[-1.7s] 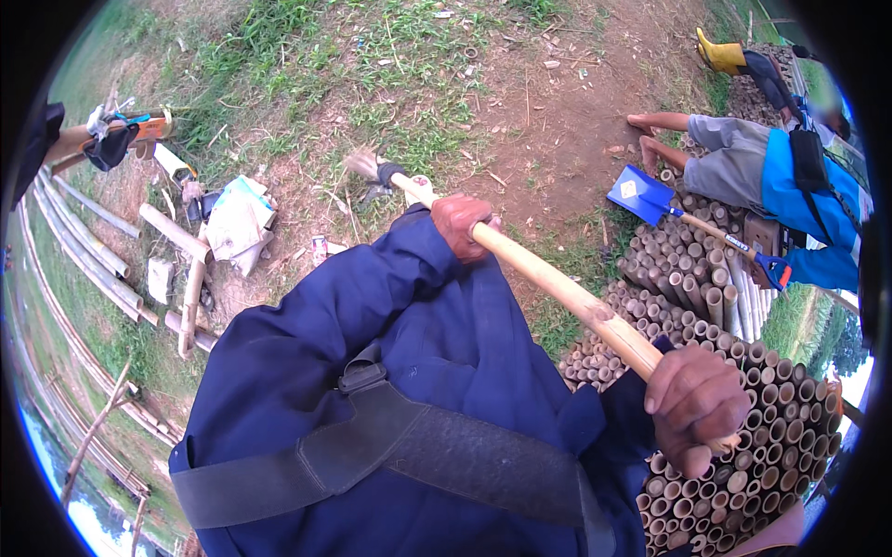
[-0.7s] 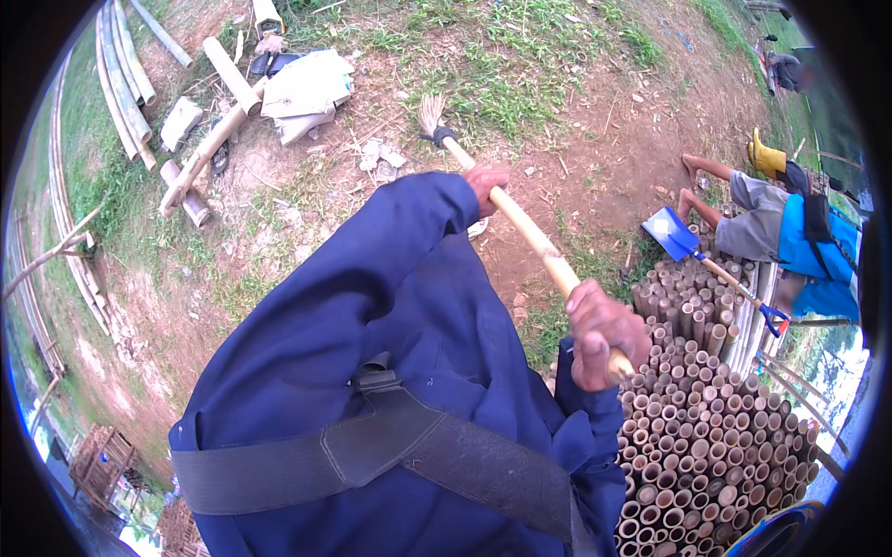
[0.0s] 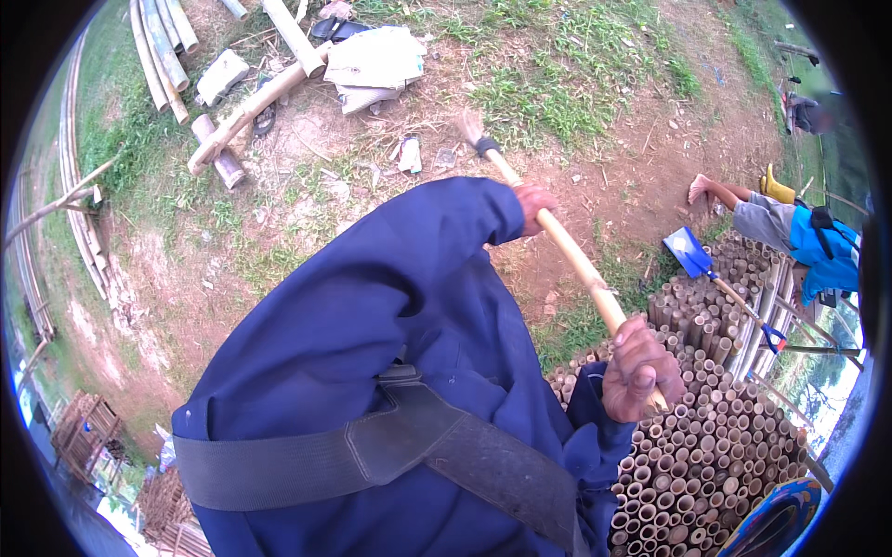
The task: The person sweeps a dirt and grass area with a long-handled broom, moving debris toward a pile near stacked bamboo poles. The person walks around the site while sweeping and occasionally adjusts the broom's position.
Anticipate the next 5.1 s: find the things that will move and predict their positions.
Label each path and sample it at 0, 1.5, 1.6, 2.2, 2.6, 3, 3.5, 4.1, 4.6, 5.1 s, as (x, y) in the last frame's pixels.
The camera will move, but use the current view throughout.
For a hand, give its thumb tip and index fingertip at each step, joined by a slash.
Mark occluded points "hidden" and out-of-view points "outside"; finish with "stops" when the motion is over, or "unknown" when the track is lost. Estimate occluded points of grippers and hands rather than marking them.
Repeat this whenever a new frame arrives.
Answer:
long bamboo-handled broom: (555, 231) (385, 372) (351, 379) (347, 392) (318, 447) (297, 416) (288, 376) (217, 336) (204, 286) (222, 266)
left hand: (545, 219)/(544, 217) (414, 332)/(412, 329) (381, 336)/(375, 334) (381, 356)/(387, 355) (356, 427)/(356, 427) (325, 382)/(326, 382) (340, 335)/(336, 331) (290, 302)/(283, 300) (262, 252)/(254, 257) (270, 218)/(269, 227)
right hand: (653, 389)/(634, 389) (363, 508)/(369, 498) (349, 520)/(355, 510) (295, 504)/(303, 501) outside (262, 537)/(270, 530) (235, 487)/(252, 485) (174, 483)/(199, 480) unknown

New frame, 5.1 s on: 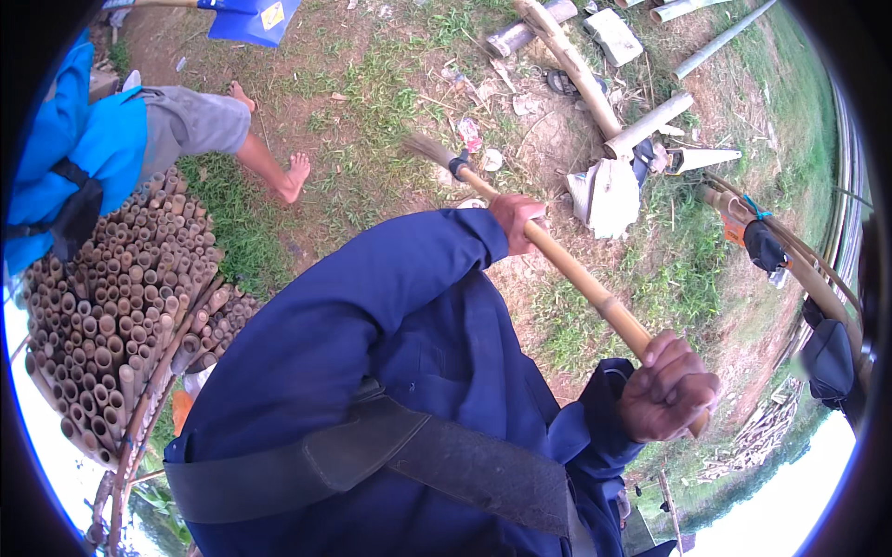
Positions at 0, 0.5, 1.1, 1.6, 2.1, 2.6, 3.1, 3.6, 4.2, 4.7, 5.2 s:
long bamboo-handled broom: (541, 241) (413, 214) (245, 140) (262, 120) (185, 112) (120, 99) (112, 105) (130, 27) (121, 31) hidden hidden
left hand: (540, 224)/(531, 223) (466, 206)/(447, 199) (335, 118)/(324, 117) (340, 122)/(327, 120) (252, 101)/(238, 107) (223, 66)/(213, 63) (190, 66)/(184, 71) (204, 5)/(199, 13) (165, 32)/(160, 39) (140, 1)/(134, 9) outside
right hand: (708, 399)/(668, 402) (651, 556)/(679, 476) (95, 261)/(152, 279) (151, 116)/(184, 171) (95, 81)/(141, 100) unknown

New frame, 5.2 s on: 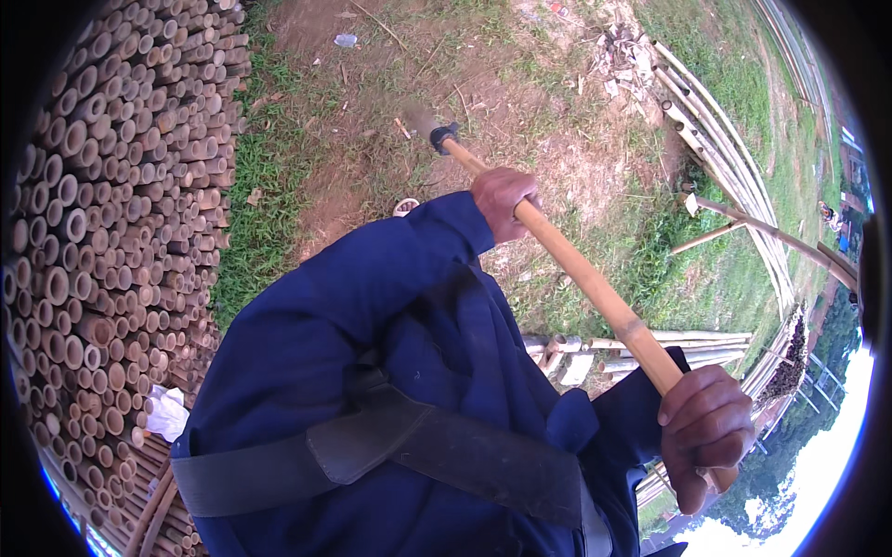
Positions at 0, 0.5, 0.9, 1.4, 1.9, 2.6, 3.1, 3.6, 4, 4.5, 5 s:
long bamboo-handled broom: (541, 227) (618, 193) (653, 227) (644, 160) (525, 14) outside outside (630, 19) (671, 81) (727, 88) (723, 82)
small clear plastic cup: (346, 40) (346, 40) (346, 40) (346, 40) (346, 40) outside outside outside (609, 58) (660, 16) (693, 51)
left hand: (530, 201)/(517, 199) (594, 188)/(591, 182) (613, 225)/(614, 219) (602, 153)/(597, 149) (489, 39)/(484, 35) (455, 13)/(449, 7) (531, 18)/(524, 10) (605, 61)/(605, 51) (620, 113)/(621, 106) (685, 96)/(682, 91) (683, 87)/(679, 84)
right hand: (683, 496)/(688, 437) (742, 413)/(735, 378) (772, 347)/(749, 330) (773, 243)/(746, 256) (699, 50)/(682, 73) outside unknown

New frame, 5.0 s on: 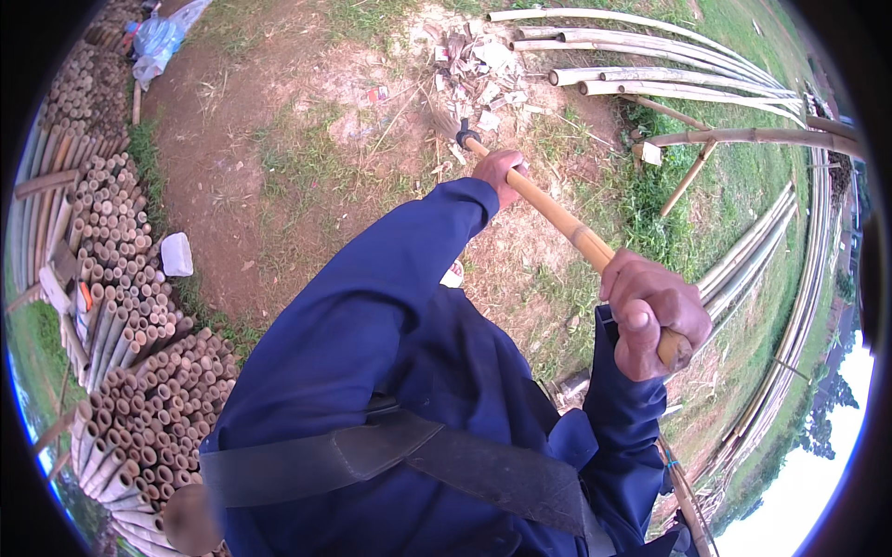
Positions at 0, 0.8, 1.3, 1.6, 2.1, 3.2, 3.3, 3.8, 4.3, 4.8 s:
long bamboo-handled broom: (537, 199) (549, 139) (459, 153) (549, 124) (549, 368) (511, 531) (522, 536) (530, 538) (522, 555) outside
small clear plastic cup: (488, 121) (478, 69) (478, 69) hidden hidden hidden hidden hidden hidden hidden
left hand: (520, 168)/(511, 172) (546, 167)/(538, 160) (448, 162)/(440, 160) (535, 139)/(522, 136) (503, 279)/(496, 267) (499, 499)/(502, 492) (506, 507)/(509, 501) (516, 509)/(519, 505) (505, 528)/(507, 526) (519, 535)/(521, 533)
right hand: (639, 302)/(646, 325) (820, 309)/(778, 340) (571, 134)/(587, 187) (768, 235)/(726, 290) outside outside outside outside outside outside

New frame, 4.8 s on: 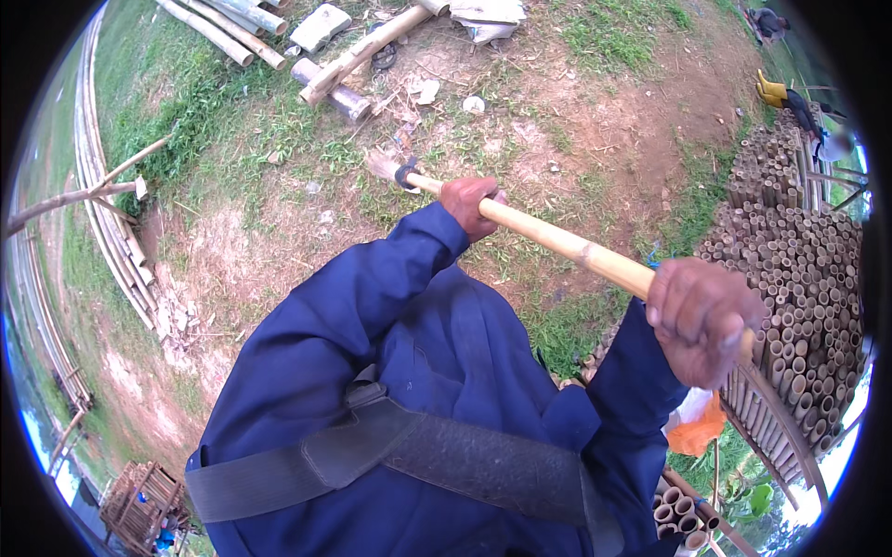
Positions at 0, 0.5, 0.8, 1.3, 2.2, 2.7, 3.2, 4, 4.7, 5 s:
long bamboo-handled broom: (519, 221) (644, 263) (669, 282) (677, 242) (709, 185) (708, 175) (700, 139) (680, 88) (759, 104) (809, 110)
left hand: (506, 195)/(490, 198) (612, 245)/(599, 234) (632, 269)/(637, 257) (632, 248)/(629, 229) (660, 182)/(660, 175) (649, 176)/(651, 171) (652, 143)/(653, 140) (628, 105)/(626, 102) (706, 109)/(703, 108) (764, 77)/(766, 75)
right hand: (726, 304)/(698, 326) (759, 418)/(737, 399) (739, 390)/(705, 391) (792, 392)/(768, 395) (802, 277)/(779, 282) (806, 232)/(791, 240) (785, 178)/(775, 185) (778, 99)/(769, 112) (835, 138)/(821, 125) unknown

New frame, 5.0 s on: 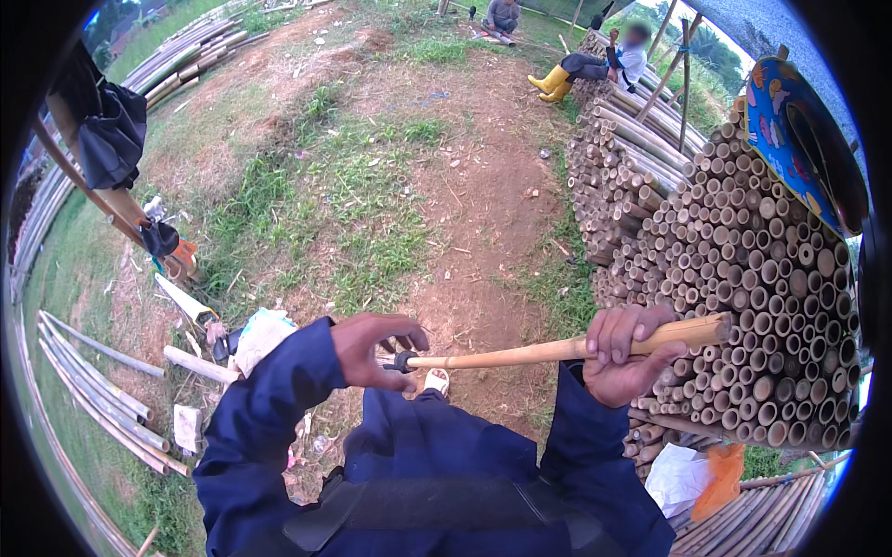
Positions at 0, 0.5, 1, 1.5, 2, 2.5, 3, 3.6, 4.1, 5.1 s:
long bamboo-handled broom: (516, 355) (591, 234) (545, 192) (539, 150) (528, 93) (484, 30) (447, 10) outside (435, 6) (404, 12)
left hand: (410, 395)/(424, 353) (345, 485)/(374, 496) (259, 187)/(281, 197) (365, 54)/(368, 64) outside outside (401, 2)/(396, 2) (450, 6)/(452, 2) (436, 21)/(435, 20) (400, 36)/(402, 35)
right hand: (684, 348)/(641, 329) (635, 188)/(622, 194) (581, 141)/(576, 148) (558, 106)/(557, 117) (546, 65)/(542, 81) (513, 7)/(511, 18) outside outside outside outside

